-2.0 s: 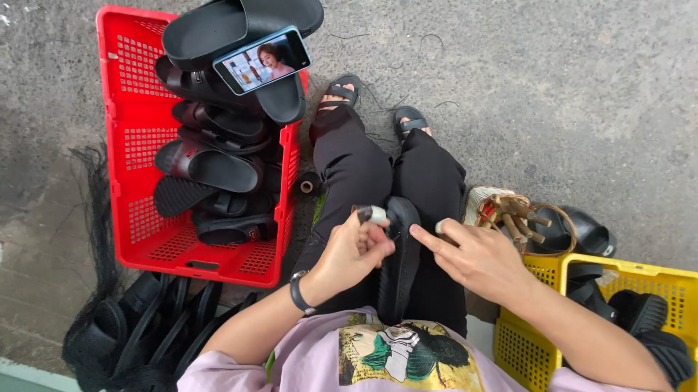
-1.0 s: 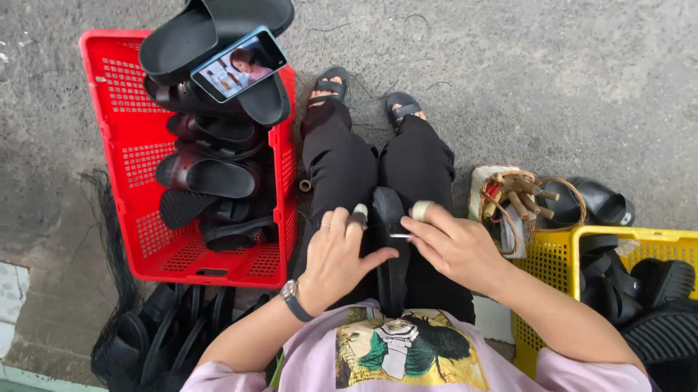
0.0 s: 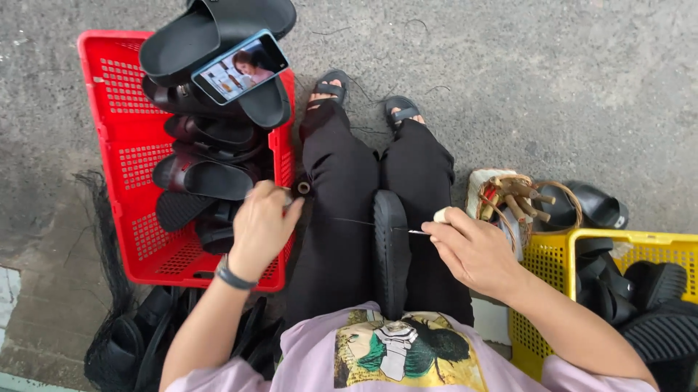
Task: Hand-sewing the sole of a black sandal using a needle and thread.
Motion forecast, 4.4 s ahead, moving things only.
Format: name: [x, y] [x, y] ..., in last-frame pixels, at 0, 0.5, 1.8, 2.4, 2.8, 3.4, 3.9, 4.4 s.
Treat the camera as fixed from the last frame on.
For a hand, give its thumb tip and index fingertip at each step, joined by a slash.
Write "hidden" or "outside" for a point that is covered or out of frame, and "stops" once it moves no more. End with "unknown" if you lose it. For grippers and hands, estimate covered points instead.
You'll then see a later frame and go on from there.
sewing awl needle: [421, 232] [405, 230] [415, 228] [410, 232] [405, 232] [409, 273] [435, 252] [411, 237]
strand of black thread: [354, 221] hidden hidden hidden [320, 236] stops
left hand: [301, 203]/[287, 203] [390, 242]/[372, 217] [395, 246]/[370, 228] [376, 252]/[388, 242] [387, 247]/[378, 241] [402, 247]/[388, 240] [401, 248]/[395, 226] [396, 246]/[392, 232]
right hand: [436, 238]/[427, 226] [430, 235]/[403, 221] [436, 235]/[400, 223] [418, 240]/[408, 221] [418, 241]/[409, 227] [424, 280]/[396, 267] [419, 243]/[414, 239] [421, 230]/[409, 215]

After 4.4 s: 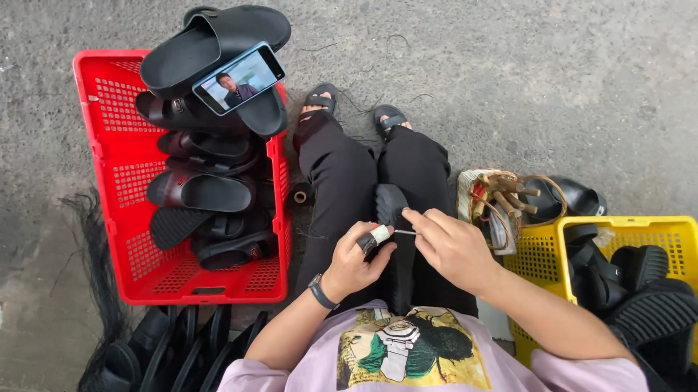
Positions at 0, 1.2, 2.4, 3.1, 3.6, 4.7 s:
sewing awl needle: [408, 232] [426, 233] [461, 226] hidden hidden hidden
strand of black thread: [318, 237] [390, 221] hidden [390, 206] [392, 211] hidden
red-handled thread snips: [480, 258] [480, 258] hidden [509, 245] [411, 216] hidden
left hand: [394, 242]/[390, 228] [354, 252]/[376, 239] [382, 230]/[356, 240] [394, 224]/[392, 213] [394, 212]/[389, 207] [361, 251]/[358, 232]
right hand: [418, 224]/[405, 210] [407, 235]/[408, 240] [461, 238]/[467, 234] [509, 260]/[508, 246] [400, 221]/[402, 199] [391, 240]/[397, 231]

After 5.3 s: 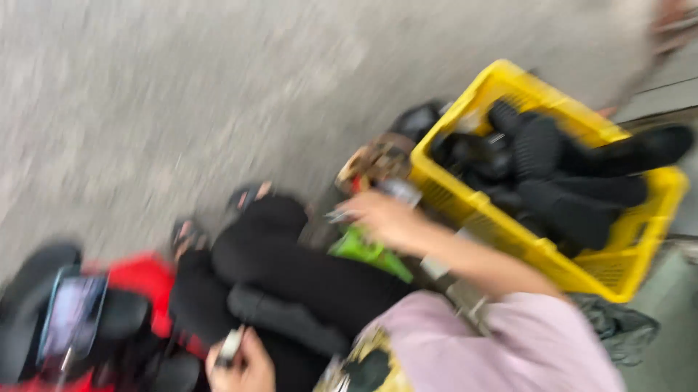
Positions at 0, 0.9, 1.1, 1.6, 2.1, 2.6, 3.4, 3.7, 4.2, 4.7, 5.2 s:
black slide sandal with ridged sole: [286, 319] [286, 319] [286, 319] [270, 356] [256, 326] [269, 308] [264, 292] [266, 289] [269, 282] [276, 296] [273, 298]
sewing awl needle: hidden hidden hidden hidden hidden hidden [310, 337] [315, 334] [314, 330] [302, 379] [331, 351]
red-handled thread snips: [340, 215] [372, 241] [373, 250] [377, 250] [381, 250] stops
left hand: [247, 332]/[240, 340] [243, 333]/[241, 345] [245, 330]/[245, 349] [235, 362]/[229, 362] [289, 365]/[269, 319] [309, 345]/[261, 329] [318, 349]/[266, 330] [317, 348]/[265, 330] [320, 349]/[269, 333] outside/[265, 366] outside
right hand: [362, 226]/[343, 211] [380, 251]/[377, 238] [375, 241]/[376, 224] [234, 312]/[219, 292] [342, 374]/[316, 364] [291, 309]/[276, 283] [328, 333]/[294, 332] [335, 322]/[308, 332] [329, 334]/[316, 320] outside [334, 350]/[329, 349]

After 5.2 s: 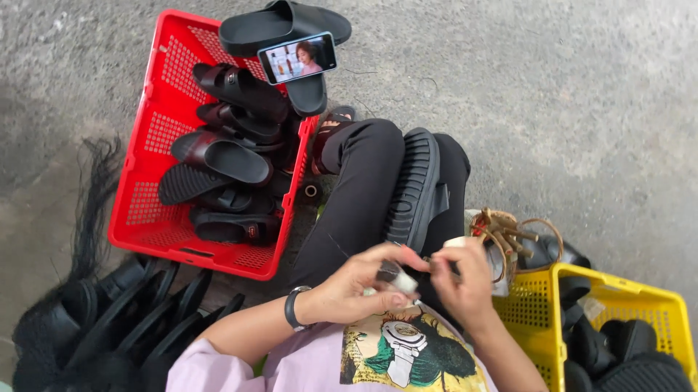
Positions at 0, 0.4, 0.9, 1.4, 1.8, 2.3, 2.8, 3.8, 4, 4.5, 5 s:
black slide sandal with ridged sole: [418, 196] [418, 196] [418, 196] [418, 196] [418, 196] [418, 196] [404, 190] [413, 219] [414, 215] [410, 212] [409, 209]
sewing awl needle: [434, 261] [402, 247] hidden hidden hidden hidden hidden hidden [417, 282] [417, 276] [408, 268]
strand of black thread: [340, 246] [319, 232] [439, 251] [358, 243] [396, 278] [435, 244] [421, 240] hidden hidden [444, 263] [444, 263]
left hand: [402, 304]/[407, 302] [371, 239]/[370, 220] [371, 255]/[369, 235] [286, 255]/[286, 252] [316, 390]/outside [346, 259]/[357, 209] [408, 258]/[420, 208] [414, 297]/[404, 218] [412, 296]/[408, 221] [405, 291]/[409, 226] [404, 291]/[403, 225]
right hand: [434, 263]/[437, 258] [403, 256]/[407, 239] [516, 271]/[519, 271] [675, 271]/outside [548, 245]/[549, 218] [567, 255]/[602, 233] [615, 236]/[619, 227] [502, 273]/[501, 271] [437, 294]/[415, 271] [437, 295]/[412, 268] [415, 278]/[406, 259]

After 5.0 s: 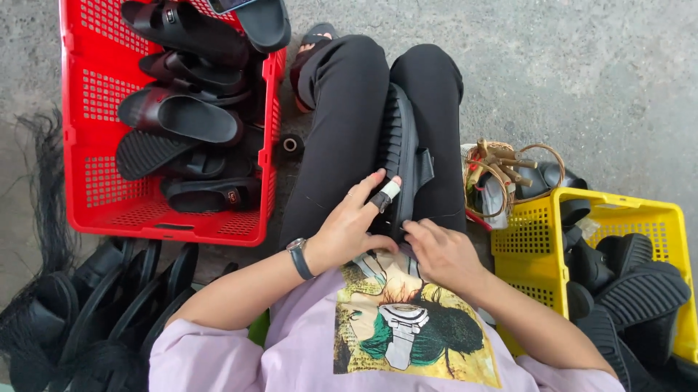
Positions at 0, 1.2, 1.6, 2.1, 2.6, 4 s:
sewing awl needle: [405, 229] [406, 231] [412, 236] [446, 245] [451, 271] [445, 265]
strand of black thread: [438, 217] [321, 228] [374, 238] [322, 222] [330, 229] [378, 225]
left hand: [401, 253]/[396, 182] [396, 269]/[385, 253] [385, 247]/[382, 218] [423, 251]/[412, 247] [449, 301]/[418, 294] [402, 182]/[398, 217]
right hand: [412, 238]/[402, 218] [411, 241]/[411, 231] [423, 247]/[413, 230] [433, 268]/[433, 227] [427, 279]/[426, 275] [424, 261]/[414, 258]

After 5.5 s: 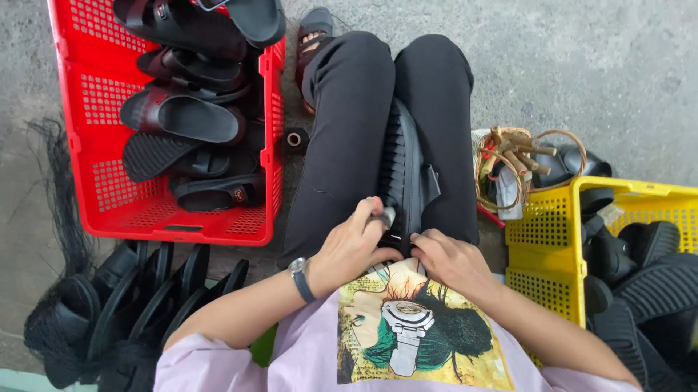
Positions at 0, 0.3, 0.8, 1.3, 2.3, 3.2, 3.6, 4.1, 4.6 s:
sewing awl needle: [408, 240] [419, 244] [435, 260] [428, 253] [413, 241] [412, 239] [437, 255] [444, 266] [452, 278]
strand of black thread: hidden [376, 247] [317, 232] [454, 243] [384, 223] [384, 242] [317, 223] [451, 233] [387, 241]
left hand: [404, 255]/[379, 229] [390, 248]/[395, 231] [415, 261]/[406, 258] [413, 273]/[386, 266] [368, 194]/[368, 159] [386, 248]/[386, 231] [411, 248]/[385, 254] [397, 259]/[378, 251] [397, 204]/[407, 225]
right hand: [417, 250]/[413, 234] [421, 253]/[419, 231] [469, 267]/[443, 253] [624, 217]/[632, 217] [443, 253]/[415, 233] [416, 251]/[414, 228] [469, 256]/[441, 242] [596, 208]/[600, 200] [432, 275]/[417, 269]

